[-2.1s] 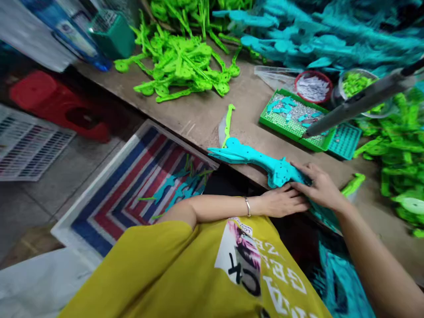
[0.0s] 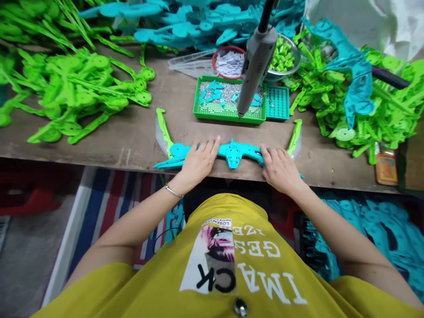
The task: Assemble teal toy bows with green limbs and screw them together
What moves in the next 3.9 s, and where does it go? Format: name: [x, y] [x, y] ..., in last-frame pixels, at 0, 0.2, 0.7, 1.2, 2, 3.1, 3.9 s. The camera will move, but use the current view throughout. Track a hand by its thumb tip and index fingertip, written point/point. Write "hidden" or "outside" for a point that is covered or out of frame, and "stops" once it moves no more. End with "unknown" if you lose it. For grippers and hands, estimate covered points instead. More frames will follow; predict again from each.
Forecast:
left hand: [213, 155]/[220, 137] [212, 154]/[219, 138] [214, 157]/[222, 134] [244, 168]/[255, 140] [241, 162]/[255, 140] [246, 168]/[255, 143] [236, 153]/[238, 144]
right hand: [265, 166]/[261, 145] [264, 165]/[259, 144] [304, 149]/[303, 149] [289, 176]/[292, 164] [286, 173]/[291, 161] [279, 177]/[289, 152] [236, 169]/[236, 169]

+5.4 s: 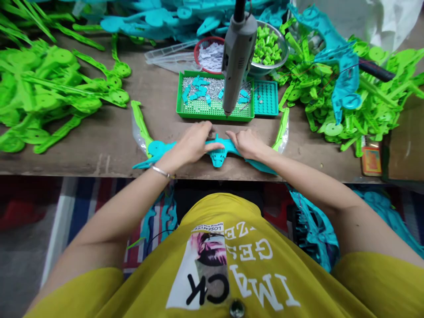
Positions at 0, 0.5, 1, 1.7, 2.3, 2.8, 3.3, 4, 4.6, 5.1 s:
teal toy bow with green limbs: [218, 149] [205, 148] [206, 147] [214, 145] [210, 147] [214, 149] [223, 146] [225, 156] [218, 155] [209, 153]
left hand: [225, 147]/[215, 143] [250, 158]/[243, 160] [252, 158]/[244, 160] [259, 160]/[249, 162] [260, 161]/[250, 163] [264, 165]/[259, 162] [231, 179]/[231, 179] [174, 159]/[171, 158] [170, 174]/[172, 155] [174, 180]/[171, 149]
right hand: [226, 137]/[229, 137] [219, 137]/[216, 133] [229, 139]/[240, 146] [265, 178]/[266, 184] [275, 148]/[272, 157] [185, 129]/[194, 135] [181, 132]/[196, 136] [194, 145]/[209, 151] [187, 150]/[203, 161] [182, 152]/[199, 165]

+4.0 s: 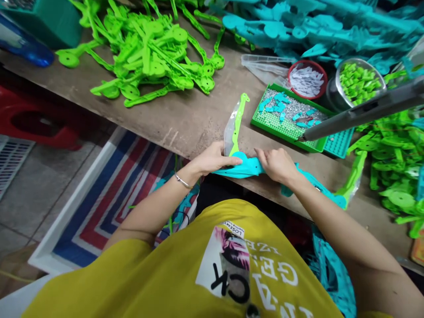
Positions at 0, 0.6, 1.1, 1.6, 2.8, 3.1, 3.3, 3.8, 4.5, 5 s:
teal toy bow with green limbs: [289, 178] [293, 178] [287, 173] [289, 172] [295, 161] [298, 158] [295, 158] [290, 156] [286, 156] [277, 157]
grey electric screwdriver: [368, 111] [368, 111] [368, 111] [368, 111] [368, 111] [368, 111] [368, 109] [342, 89] [342, 80] [301, 102]
left hand: [245, 162]/[237, 158] [238, 174]/[242, 156] [235, 180]/[239, 148] [236, 178]/[235, 134] [234, 147]/[233, 149] [235, 145]/[232, 148] [234, 145]/[233, 148] [232, 143]/[233, 148] stops
right hand: [255, 151]/[261, 161] [251, 155]/[255, 169] [250, 156]/[254, 173] [249, 154]/[255, 173] [253, 131]/[253, 143] [294, 140]/[314, 133] [319, 123]/[352, 108] [298, 87]/[291, 85] [298, 82]/[299, 79] unknown

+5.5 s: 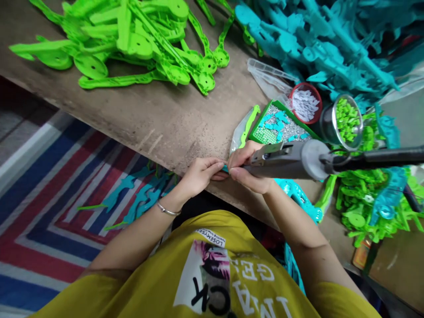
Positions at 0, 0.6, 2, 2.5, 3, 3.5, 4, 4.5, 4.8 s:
teal toy bow with green limbs: [282, 184] [280, 181] [279, 178] [273, 174] [277, 178] [284, 179] stops
grey electric screwdriver: [288, 161] [332, 140] [408, 258] [367, 248] [404, 236] [375, 175] [351, 153] [348, 148] [360, 147]
small teal cover piece: hidden hidden hidden hidden hidden hidden [307, 125] [280, 159] [292, 169]
left hand: [231, 165]/[229, 170] [219, 161]/[215, 160] [307, 219]/[326, 198] [303, 218]/[320, 199] [312, 216]/[323, 197] [291, 136]/[299, 134] [307, 132]/[311, 124] [286, 164]/[280, 152] [294, 173]/[300, 169]
right hand: [227, 176]/[232, 167] [310, 127]/[309, 123] [380, 239]/[384, 233] [342, 230]/[341, 226] [398, 235]/[392, 218] [373, 169]/[373, 161] [351, 146]/[349, 142] [342, 143]/[340, 141] [357, 143]/[351, 144]

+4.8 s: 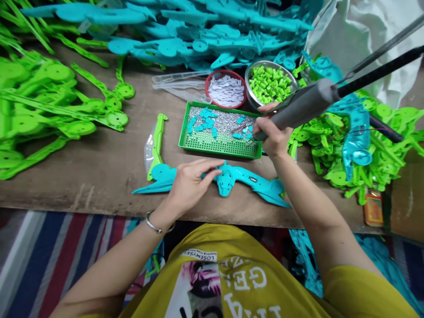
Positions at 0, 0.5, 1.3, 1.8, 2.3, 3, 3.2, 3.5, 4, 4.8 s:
grey electric screwdriver: [298, 108] [375, 171] [373, 182] [367, 179] [358, 176] [316, 173] [307, 170] [293, 162] [310, 119] [308, 122]
left hand: [221, 171]/[227, 163] [256, 181]/[255, 183] [256, 179]/[257, 183] [254, 179]/[255, 181] [248, 192]/[256, 183] [251, 196]/[256, 181] [251, 195]/[255, 182] [250, 193]/[255, 181] [247, 192]/[255, 182] [246, 143]/[245, 144]
right hand: [257, 116]/[261, 117] [316, 162]/[314, 152] [299, 180]/[302, 167] [294, 176]/[294, 164] [289, 174]/[292, 163] [266, 173]/[269, 162] [255, 173]/[257, 168] [247, 176]/[250, 169] [266, 123]/[270, 127] [267, 124]/[271, 127]

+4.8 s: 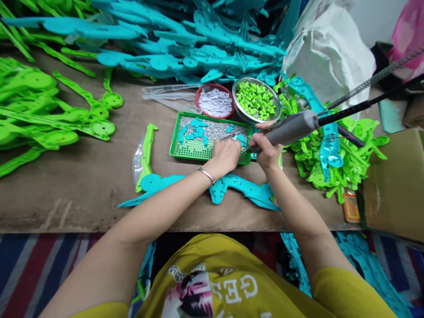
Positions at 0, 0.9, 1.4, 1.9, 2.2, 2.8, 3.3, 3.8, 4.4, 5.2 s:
grey electric screwdriver: [288, 132] [303, 125] [279, 128] [292, 126] [300, 165] [300, 151] [300, 141] [280, 132] [338, 171] [301, 144]
left hand: [236, 151]/[235, 152] [241, 199]/[246, 193] [226, 196]/[222, 178] stops
right hand: [254, 134]/[258, 136] [264, 128]/[267, 123] [247, 133]/[251, 134] [254, 132]/[256, 132] [252, 170]/[254, 159] unknown

